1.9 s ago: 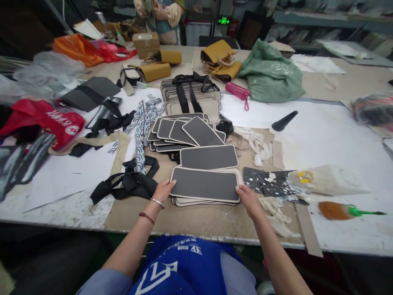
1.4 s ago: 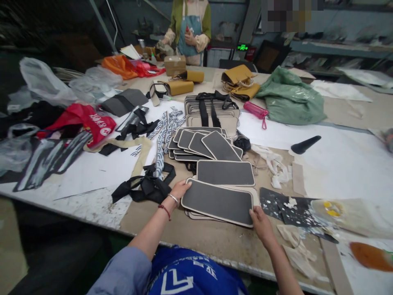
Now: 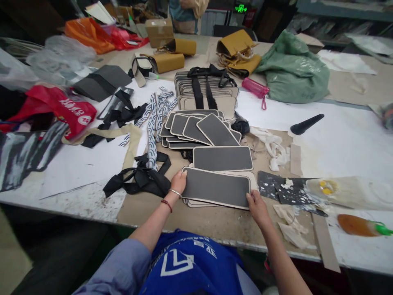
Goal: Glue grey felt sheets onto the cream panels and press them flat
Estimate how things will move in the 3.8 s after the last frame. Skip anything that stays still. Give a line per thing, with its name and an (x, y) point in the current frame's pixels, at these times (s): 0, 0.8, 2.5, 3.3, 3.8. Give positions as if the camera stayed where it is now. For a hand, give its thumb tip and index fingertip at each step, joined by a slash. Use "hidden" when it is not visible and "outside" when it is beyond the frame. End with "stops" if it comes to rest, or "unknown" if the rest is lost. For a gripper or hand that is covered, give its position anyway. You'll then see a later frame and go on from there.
cream panel faced with grey felt: (216, 188) (212, 189) (222, 168) (225, 173) (220, 159)
cream panel faced with grey felt: (222, 158) (222, 158) hidden (225, 166) (220, 149)
left hand: (186, 172)/(187, 176) (188, 175)/(186, 177) (193, 165)/(191, 163) (195, 163)/(194, 159) (189, 149)/(186, 148)
right hand: (247, 195)/(249, 197) (249, 192)/(251, 195) (251, 199)/(254, 200) (251, 161)/(253, 167) (251, 142)/(251, 147)

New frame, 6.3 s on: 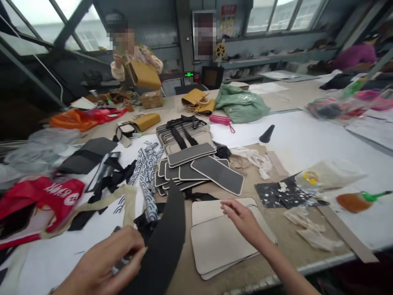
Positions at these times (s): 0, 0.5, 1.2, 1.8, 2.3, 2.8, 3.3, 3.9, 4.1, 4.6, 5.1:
grey felt sheet with a glue-smeared corner: (165, 242) (223, 245) (235, 240) (235, 237) (236, 237) (234, 237) (233, 237) stops
grey felt sheet streaked with glue: hidden (129, 254) (138, 260) stops
left hand: (141, 253)/(136, 254) (199, 261)/(196, 272) (208, 226)/(206, 229) (198, 251)/(196, 245) (198, 249)/(197, 246) (199, 248)/(193, 245) (201, 251)/(196, 247) (199, 241)/(197, 229) (199, 240)/(197, 232) (202, 231)/(195, 228) (201, 230)/(195, 225)
right hand: (226, 207)/(222, 205) (248, 192)/(242, 191) (267, 225)/(273, 232) (263, 220)/(270, 227) (262, 221)/(267, 227) stops

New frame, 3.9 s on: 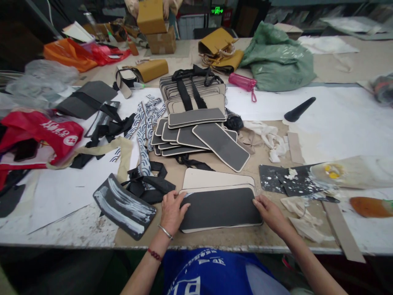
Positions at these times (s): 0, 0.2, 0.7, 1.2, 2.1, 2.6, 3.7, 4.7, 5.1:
left hand: (185, 203)/(186, 193) (185, 202)/(185, 195) (188, 196)/(183, 192) (189, 195)/(184, 189) (181, 204)/(177, 199) (182, 205)/(176, 202) (183, 205)/(176, 202) (180, 208)/(176, 205) (180, 207)/(178, 209)

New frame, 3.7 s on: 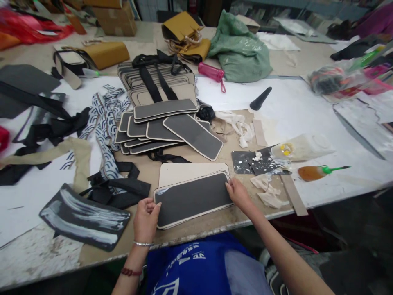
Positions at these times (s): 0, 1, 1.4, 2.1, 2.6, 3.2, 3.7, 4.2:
left hand: (160, 202)/(152, 201) (158, 206)/(153, 203) (156, 204)/(155, 207) (156, 202)/(159, 206) (157, 202)/(159, 206) (158, 202)/(160, 207) (159, 202)/(161, 206) (196, 199)/(186, 180)
right hand: (228, 184)/(231, 187) (226, 184)/(231, 188) (226, 184)/(230, 187) (227, 184)/(229, 188) (189, 202)/(192, 181) (214, 197)/(216, 179) (199, 198)/(202, 179) (192, 201)/(188, 184)

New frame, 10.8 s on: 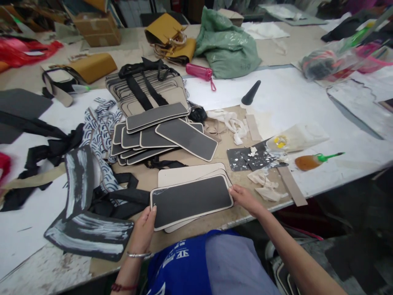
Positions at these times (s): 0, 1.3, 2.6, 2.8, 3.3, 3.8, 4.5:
grey felt sheet with a glue-smeared corner: (192, 201) (191, 192) (154, 183) (145, 186) (151, 190) (165, 173) (171, 143)
cream panel: (192, 202) (192, 193) (155, 182) (147, 185) (153, 189) (167, 174) (174, 145)
left hand: (156, 206)/(161, 206) (157, 192)/(159, 196) (106, 199)/(119, 173) (84, 203)/(104, 173) (98, 201)/(108, 181) (127, 180)/(131, 175) (134, 150)/(139, 150)
right hand: (229, 189)/(230, 196) (228, 189)/(227, 193) (180, 210)/(186, 194) (192, 200)/(188, 189) (213, 174)/(205, 176) (212, 161)/(207, 164) (207, 134)/(205, 141)

